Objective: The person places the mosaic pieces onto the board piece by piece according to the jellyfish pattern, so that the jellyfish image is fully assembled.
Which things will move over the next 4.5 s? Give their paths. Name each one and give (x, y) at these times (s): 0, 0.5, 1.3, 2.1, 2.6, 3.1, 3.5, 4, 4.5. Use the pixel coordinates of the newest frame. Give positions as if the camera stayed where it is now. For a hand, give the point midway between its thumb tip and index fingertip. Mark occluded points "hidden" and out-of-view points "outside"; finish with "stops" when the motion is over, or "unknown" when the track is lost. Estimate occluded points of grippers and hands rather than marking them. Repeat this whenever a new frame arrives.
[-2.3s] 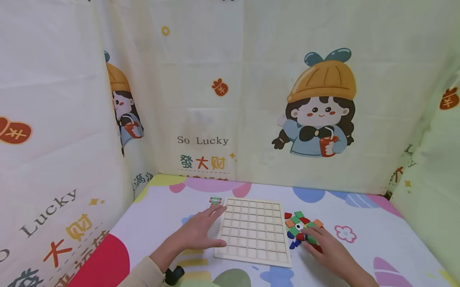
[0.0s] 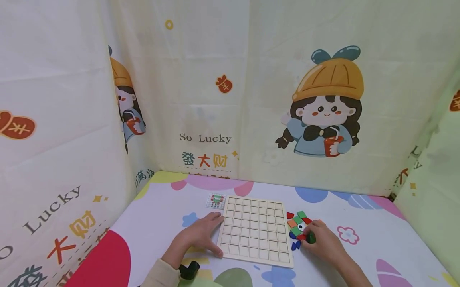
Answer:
red quarter-circle mosaic piece: (302, 237) (298, 233) (286, 227) (276, 223) (269, 221) (263, 219) (256, 216) (248, 211) (242, 210)
right hand: (304, 243) (300, 238) (288, 231) (279, 227) (271, 225) (264, 222) (257, 220) (250, 215) (243, 214)

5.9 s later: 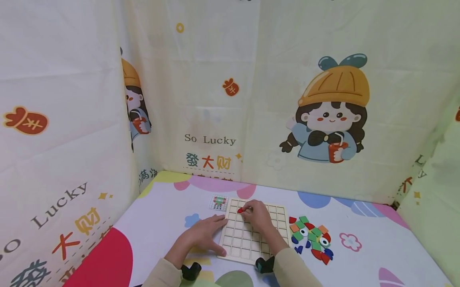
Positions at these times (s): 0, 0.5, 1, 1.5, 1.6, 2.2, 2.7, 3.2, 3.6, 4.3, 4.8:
green square mosaic piece: (298, 236) (298, 236) (298, 236) (298, 236) (298, 236) (298, 236) (298, 236) (298, 236) (298, 235) (297, 230) (293, 228)
right hand: (242, 214) (253, 212) (267, 213) (279, 220) (282, 221) (293, 225) (298, 237) (298, 241) (300, 241) (298, 235) (295, 232)

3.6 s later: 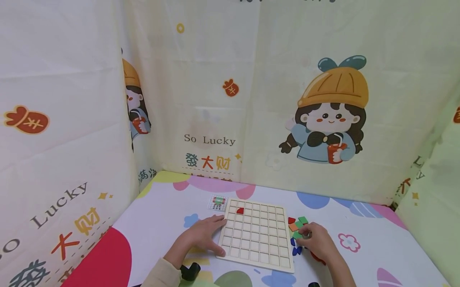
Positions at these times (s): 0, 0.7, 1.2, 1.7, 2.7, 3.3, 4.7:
green square mosaic piece: (297, 235) (296, 230) (292, 228) (281, 225) (261, 218) (250, 215) (248, 213)
right hand: (299, 241) (297, 236) (294, 233) (282, 229) (262, 221) (251, 218) (256, 215)

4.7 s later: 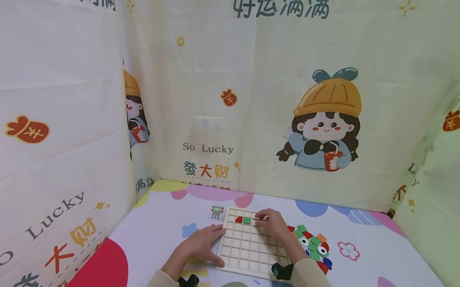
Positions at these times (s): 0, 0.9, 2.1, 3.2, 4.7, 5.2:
green square mosaic piece: (298, 234) hidden (299, 235) (289, 232) (265, 227) (257, 223)
right hand: (255, 222) (288, 230) (298, 239) (289, 236) (265, 230) (258, 226)

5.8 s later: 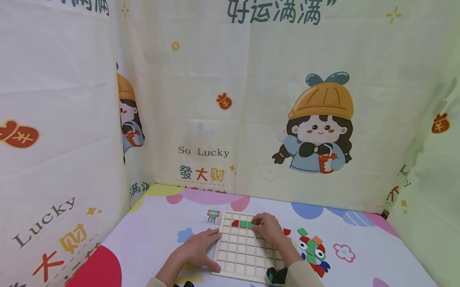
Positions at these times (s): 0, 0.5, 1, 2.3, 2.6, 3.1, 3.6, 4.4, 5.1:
green square mosaic piece: (303, 232) (303, 232) hidden (292, 229) (281, 228) (268, 229) (263, 230) (260, 228) (259, 226)
right hand: (251, 228) (262, 227) (282, 231) (292, 233) (281, 232) (268, 233) (263, 232) stops

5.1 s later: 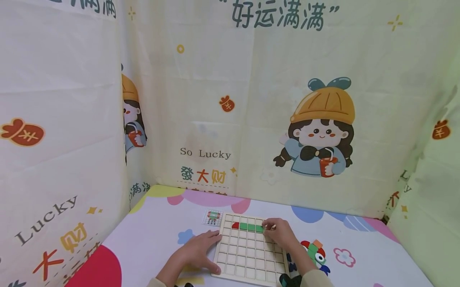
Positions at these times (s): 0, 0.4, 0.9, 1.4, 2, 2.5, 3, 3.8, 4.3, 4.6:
right hand: (263, 232) (271, 234) (289, 236) (296, 241) (287, 238) (285, 239) (286, 240) (290, 239) stops

